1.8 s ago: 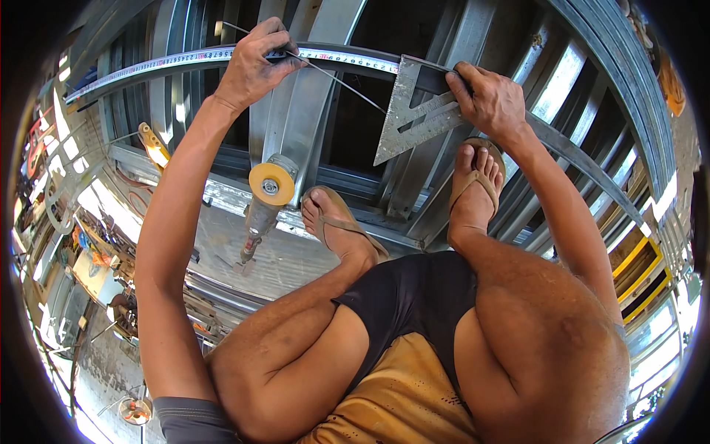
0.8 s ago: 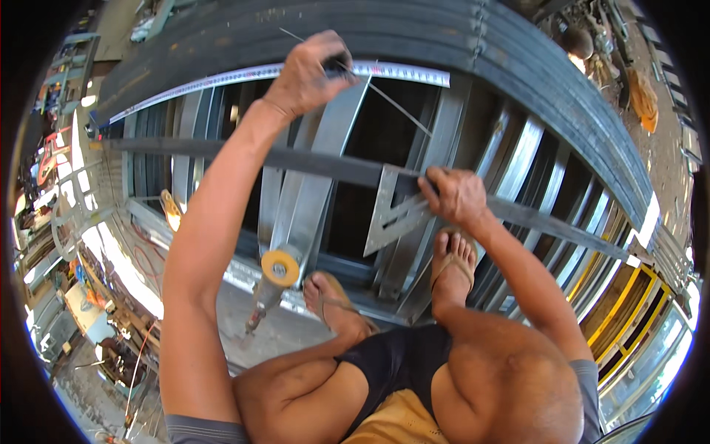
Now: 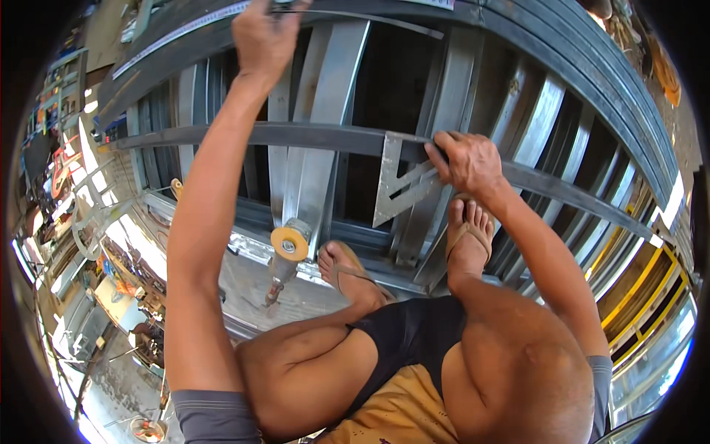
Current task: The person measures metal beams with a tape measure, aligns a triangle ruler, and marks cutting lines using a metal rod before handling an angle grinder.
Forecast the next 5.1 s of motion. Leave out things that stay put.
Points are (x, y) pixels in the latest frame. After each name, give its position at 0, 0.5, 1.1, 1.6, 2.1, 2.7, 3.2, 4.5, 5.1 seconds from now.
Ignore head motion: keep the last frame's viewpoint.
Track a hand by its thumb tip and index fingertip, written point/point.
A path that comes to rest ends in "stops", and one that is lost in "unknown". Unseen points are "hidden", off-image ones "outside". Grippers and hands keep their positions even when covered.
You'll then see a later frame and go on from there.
white tape measure: (231, 11) (161, 60) (161, 60) (161, 60) (161, 60) (161, 60) hidden hidden hidden
thin metal marking rod: (349, 16) (287, 188) (333, 221) (324, 213) (333, 217) (346, 226) (332, 223) (329, 220) (337, 233)
left hand: outside (338, 162)/(356, 154) (368, 164)/(382, 160) (365, 159)/(379, 160) (364, 160)/(378, 159) (374, 166)/(385, 166) (362, 175)/(373, 173) (368, 157)/(380, 162) (371, 176)/(381, 181)

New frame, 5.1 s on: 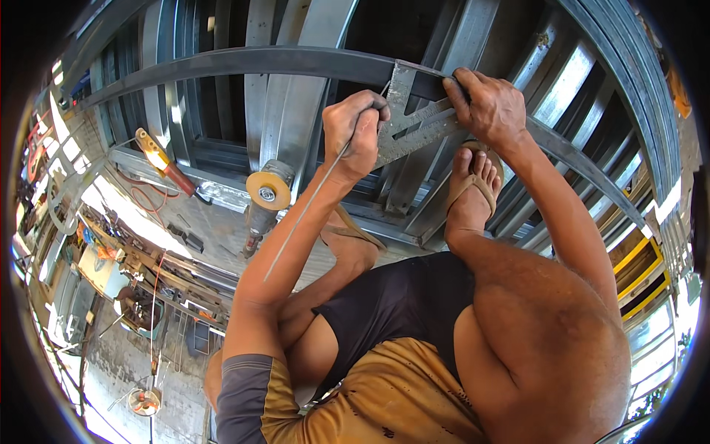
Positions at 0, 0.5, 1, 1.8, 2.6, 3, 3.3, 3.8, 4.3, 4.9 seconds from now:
thin metal marking rod: (326, 178) (313, 151) (314, 169) (324, 175) (328, 176) (290, 170) (317, 157) (299, 155) (226, 133) (253, 93)
metal triangle ruler: (410, 114) (408, 116) (411, 115) (408, 116) (409, 117) (409, 115) (408, 113) (406, 114) (491, 130) (486, 130)
left hand: (371, 110)/(382, 117) (368, 86)/(384, 92) (365, 106)/(377, 116) (367, 110)/(380, 115) (372, 108)/(384, 112) (363, 101)/(376, 114) (373, 87)/(386, 96) (351, 113)/(364, 126) (309, 71)/(328, 76) (331, 44)/(349, 57)
right hand: (445, 85)/(458, 82) (445, 85)/(457, 81) (448, 84)/(460, 80) (444, 84)/(456, 80) (444, 85)/(456, 81) (445, 83)/(456, 78) (445, 82)/(456, 78) (443, 84)/(455, 79) (539, 117)/(538, 110) (535, 135)/(530, 131)

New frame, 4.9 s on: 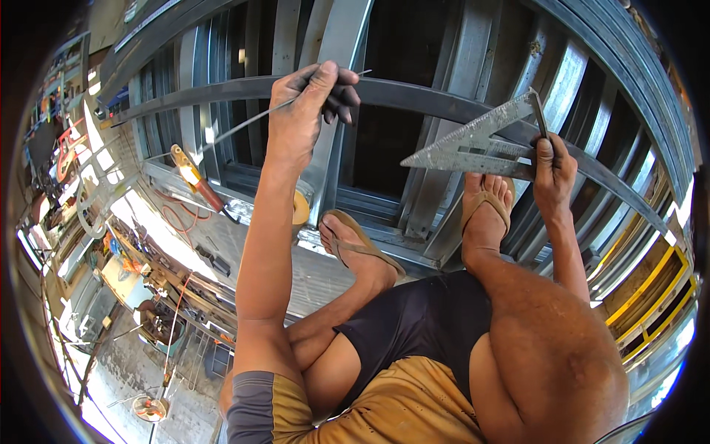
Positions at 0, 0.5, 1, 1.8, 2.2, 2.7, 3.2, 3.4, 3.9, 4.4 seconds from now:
thin metal marking rod: (272, 110) (290, 128) (274, 108) (324, 65) (337, 29) (313, 29) (298, 109) (300, 128) (285, 146) (312, 249)
metal triangle ruler: (491, 142) (479, 169) (455, 180) (425, 201) (419, 208) (439, 194) (447, 184) (434, 183) (407, 177) (363, 142)
long dark steel tube: (383, 93) (375, 92) (369, 81) (383, 72) (393, 61) (381, 64) (369, 79) (357, 86) (299, 94) (299, 94)
left hand: (334, 66)/(353, 79) (291, 69)/(291, 65) (287, 53)/(292, 59) (309, 44)/(308, 51) (320, 30)/(318, 37) (311, 31)/(308, 35) (296, 49)/(296, 55) (294, 60)/(292, 63) (300, 68)/(297, 65) (344, 191)/(332, 176)
right hand: (538, 139)/(535, 138) (524, 153)/(526, 151) (506, 156)/(507, 152) (520, 146)/(519, 148) (525, 147)/(519, 150) (508, 157)/(510, 154) (511, 154)/(513, 154) (514, 151)/(516, 148) (507, 117)/(498, 132) (377, 137)/(362, 161)

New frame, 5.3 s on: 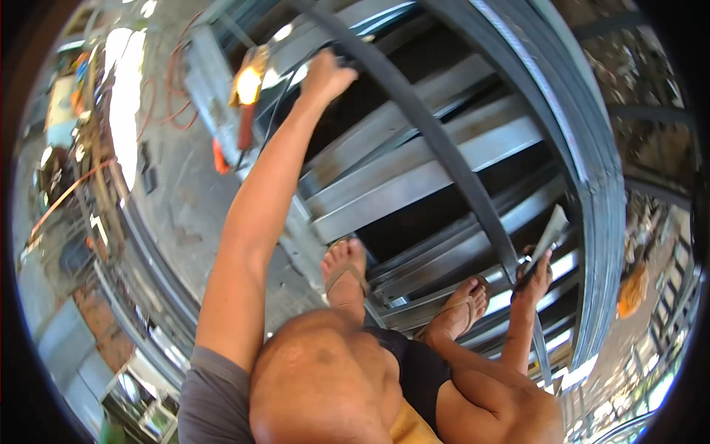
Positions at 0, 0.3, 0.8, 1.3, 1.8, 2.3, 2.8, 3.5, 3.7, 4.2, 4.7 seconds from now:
thin metal marking rod: hidden hidden hidden hidden (439, 299) (463, 268) hidden hidden hidden hidden hidden
metal triangle ruler: (544, 246) (557, 239) (604, 235) (602, 221) stops
angle grinder with yellow disc: (346, 55) (325, 82) (312, 104) (315, 98) (545, 257) (485, 229) (473, 237) (434, 268) (441, 271) (435, 247) (420, 232)
left hand: (349, 72)/(333, 59) (328, 63)/(327, 53) (278, 77)/(278, 70) (142, 66)/(149, 33) outside (287, 391)/(289, 366) (263, 255)/(261, 248) (459, 243)/(484, 179) (466, 257)/(503, 188) (435, 265)/(430, 188) (366, 300)/(374, 262)
right hand: (550, 248)/(531, 250) (554, 253)/(538, 259) (605, 248)/(599, 261) (606, 247)/(608, 251) (450, 200)/(426, 205) (516, 186)/(485, 157) (511, 253)/(483, 183) (472, 264)/(440, 199) (476, 264)/(445, 199) (480, 255)/(456, 201) (468, 222)/(452, 179)

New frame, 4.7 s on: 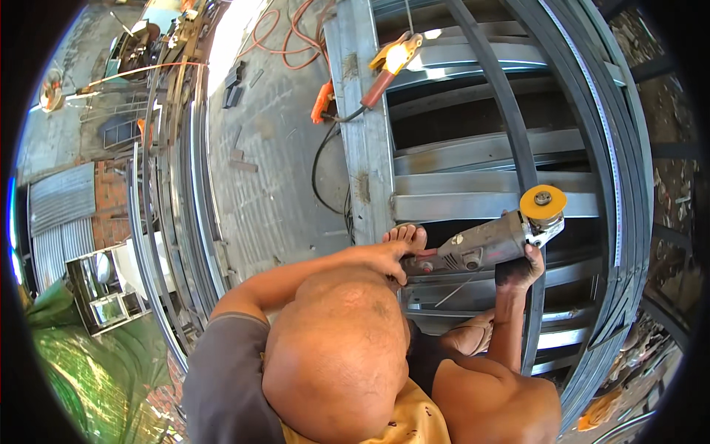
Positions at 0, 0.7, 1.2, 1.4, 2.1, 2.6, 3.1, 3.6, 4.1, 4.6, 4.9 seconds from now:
thin metal marking rod: hidden (433, 247) (533, 286) (561, 298) hidden hidden (490, 300) (494, 275) (497, 252) (488, 231) (502, 239)
metal triangle ruler: (614, 316) (614, 316) (614, 316) (614, 316) (614, 316) (614, 316) (614, 316) (614, 316) (614, 303) (589, 319) (509, 293)
angle grinder with yellow disc: (483, 244) (407, 223) (314, 188) (330, 183) (341, 193) (331, 176) hidden hidden hidden hidden hidden
left hand: (405, 286)/(425, 256) (362, 278)/(359, 269) (325, 230)/(321, 233) (336, 220)/(333, 222) (335, 231)/(329, 232) (337, 186)/(335, 174) (461, 222)/(471, 217) (496, 257)/(495, 260) (478, 246)/(481, 244) (470, 231)/(473, 228) (485, 244)/(486, 244)
right hand: (528, 250)/(524, 214) (463, 224)/(472, 188) (572, 265)/(576, 251) (588, 277)/(591, 265) (588, 284)/(588, 274) (583, 294)/(586, 282) (532, 307)/(535, 296) (528, 290)/(534, 278) (608, 322)/(607, 333) (596, 344)/(599, 342) (534, 306)/(539, 302)

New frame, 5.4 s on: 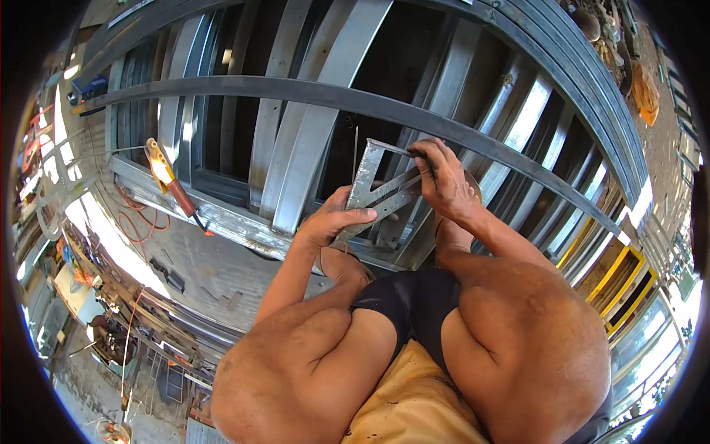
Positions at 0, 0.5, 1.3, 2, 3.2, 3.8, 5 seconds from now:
thin metal marking rod: (354, 183) (326, 189) (294, 105) (318, 114) (302, 124) (318, 118) hidden
metal triangle ruler: (379, 189) (336, 176) (286, 95) (311, 103) (296, 120) (315, 109) (342, 111)
long dark steel tube: (349, 100) (362, 103) (366, 85) (371, 88) (368, 113) (371, 105) (352, 98)
left hand: (376, 212)/(387, 187) (337, 220)/(323, 173) (308, 137)/(267, 107) (331, 145)/(288, 113) (319, 159)/(276, 133) (341, 149)/(294, 120) (338, 152)/(289, 126)
right hand: (416, 160)/(412, 147) (416, 137)/(426, 94) (430, 129)/(428, 106) (429, 131)/(429, 95) (428, 140)/(422, 109) (424, 133)/(424, 102) (416, 32)/(414, 22)

